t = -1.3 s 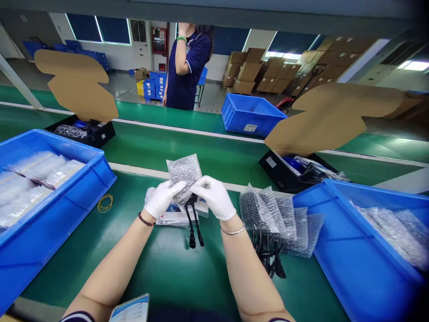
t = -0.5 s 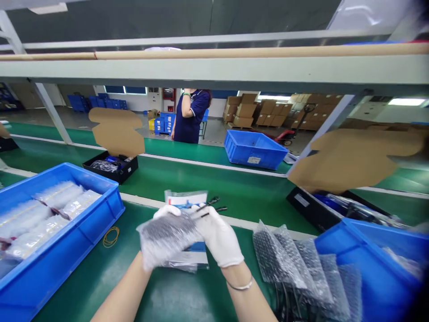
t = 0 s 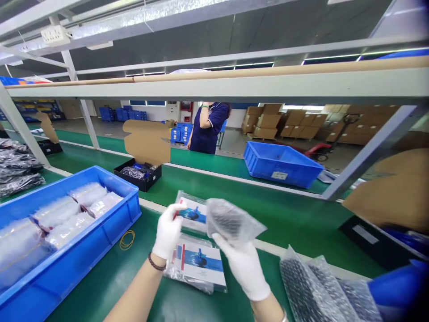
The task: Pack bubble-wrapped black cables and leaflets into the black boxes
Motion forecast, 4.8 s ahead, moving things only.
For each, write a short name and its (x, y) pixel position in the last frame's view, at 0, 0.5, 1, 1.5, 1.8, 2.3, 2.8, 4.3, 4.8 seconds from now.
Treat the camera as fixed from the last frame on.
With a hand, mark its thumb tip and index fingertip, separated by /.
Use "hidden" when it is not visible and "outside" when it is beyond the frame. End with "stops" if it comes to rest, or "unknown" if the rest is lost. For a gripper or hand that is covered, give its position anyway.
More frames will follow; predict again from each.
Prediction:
bubble-wrapped black cable: (231, 223) (239, 217) (252, 224) (250, 221) (251, 220) (249, 219) (247, 219) (201, 193) (205, 196)
bagged blue and white leaflet: (193, 213) (201, 214) (174, 200) (180, 181) (183, 175) stops
bagged blue and white leaflet: (199, 262) (199, 262) (199, 262) (199, 262) (199, 262) (199, 262) (199, 262) (199, 262) (220, 246)
left hand: (184, 219)/(189, 210) (191, 215)/(192, 216) (164, 204)/(163, 198) unknown
right hand: (213, 234)/(213, 219) (224, 227)/(222, 213) (239, 229)/(240, 225) (237, 226)/(241, 223) (237, 224)/(239, 222) (237, 225)/(237, 222) (236, 225)/(235, 222) (201, 196)/(205, 195) (229, 244)/(225, 239)

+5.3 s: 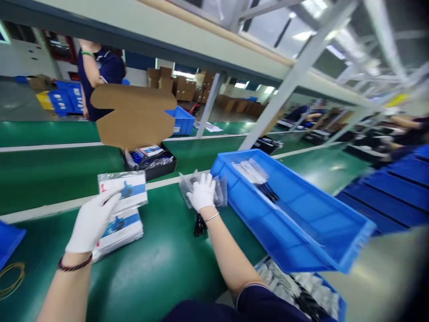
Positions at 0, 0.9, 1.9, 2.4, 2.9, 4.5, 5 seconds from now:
bubble-wrapped black cable: (190, 188) (124, 184) (119, 181) (103, 229) (123, 186) hidden hidden
bagged blue and white leaflet: (124, 191) hidden (140, 209) (132, 212) (125, 215) (90, 193) (92, 194)
right hand: (189, 192)/(194, 185) (135, 190)/(135, 188) (146, 177)/(138, 175) (137, 181)/(131, 179) (124, 203)/(123, 189) unknown

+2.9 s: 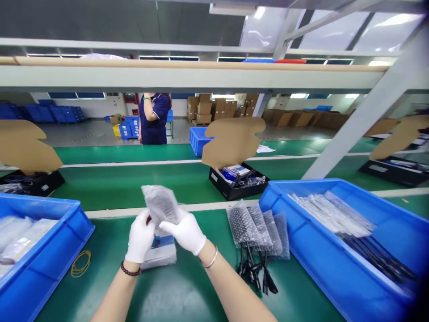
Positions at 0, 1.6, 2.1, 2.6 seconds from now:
bubble-wrapped black cable: (161, 206) hidden hidden (188, 196)
bagged blue and white leaflet: (160, 234) (136, 206) (137, 207) (132, 206)
left hand: (149, 214)/(154, 208) (124, 220)/(123, 217) stops

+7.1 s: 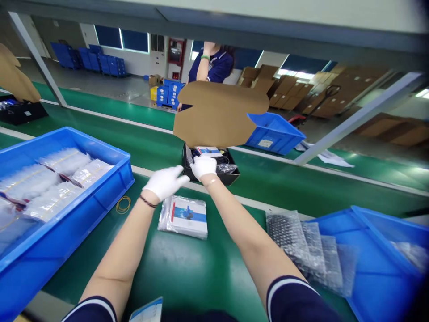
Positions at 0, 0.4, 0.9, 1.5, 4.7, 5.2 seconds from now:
bubble-wrapped black cable: (286, 234) (286, 234) (286, 234) (286, 233) (212, 227) (211, 221)
bagged blue and white leaflet: (187, 215) (196, 216) (214, 207) (214, 202) hidden (233, 226)
left hand: (188, 178)/(184, 171) (186, 194)/(183, 181) (201, 206)/(203, 207) (205, 199)/(205, 194) unknown
right hand: (189, 167)/(195, 165) (204, 214)/(207, 211) (224, 204)/(223, 210) (296, 243)/(287, 238) (226, 192)/(231, 193) (227, 200)/(227, 186)

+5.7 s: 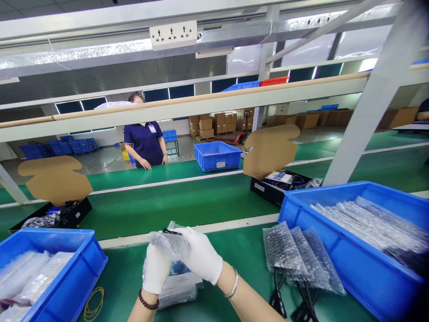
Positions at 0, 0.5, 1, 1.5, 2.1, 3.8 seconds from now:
bubble-wrapped black cable: (171, 243) (191, 218) (204, 208) (202, 210) (201, 209) (229, 195)
bagged blue and white leaflet: (171, 245) (159, 232) (169, 217) (168, 219) (165, 217) (128, 197)
right hand: (174, 249)/(168, 233) (183, 231)/(177, 224) (191, 220)/(188, 211) (190, 222)/(186, 212) (189, 222)/(186, 216) (219, 200)/(213, 200)

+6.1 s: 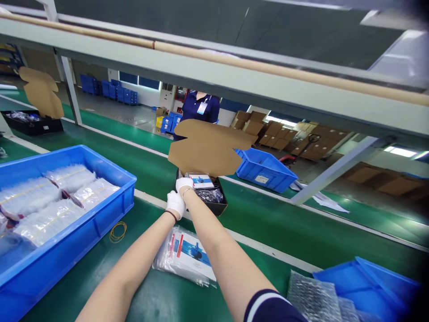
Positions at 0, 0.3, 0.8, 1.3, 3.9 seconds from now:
bubble-wrapped black cable: (182, 180) (194, 187) (204, 191) hidden hidden
bagged blue and white leaflet: (192, 252) (192, 252) (197, 255) (223, 241) (213, 258)
bubble-wrapped black cable: (312, 298) (312, 298) (312, 298) (312, 298) (212, 217)
left hand: (185, 201)/(182, 198) (195, 208)/(193, 195) (193, 210)/(191, 198) (220, 243)/(223, 239) (225, 229)/(227, 232)
right hand: (174, 184)/(177, 181) (189, 190)/(190, 188) (209, 253)/(211, 248) (247, 250)/(234, 250) (259, 238)/(254, 228)

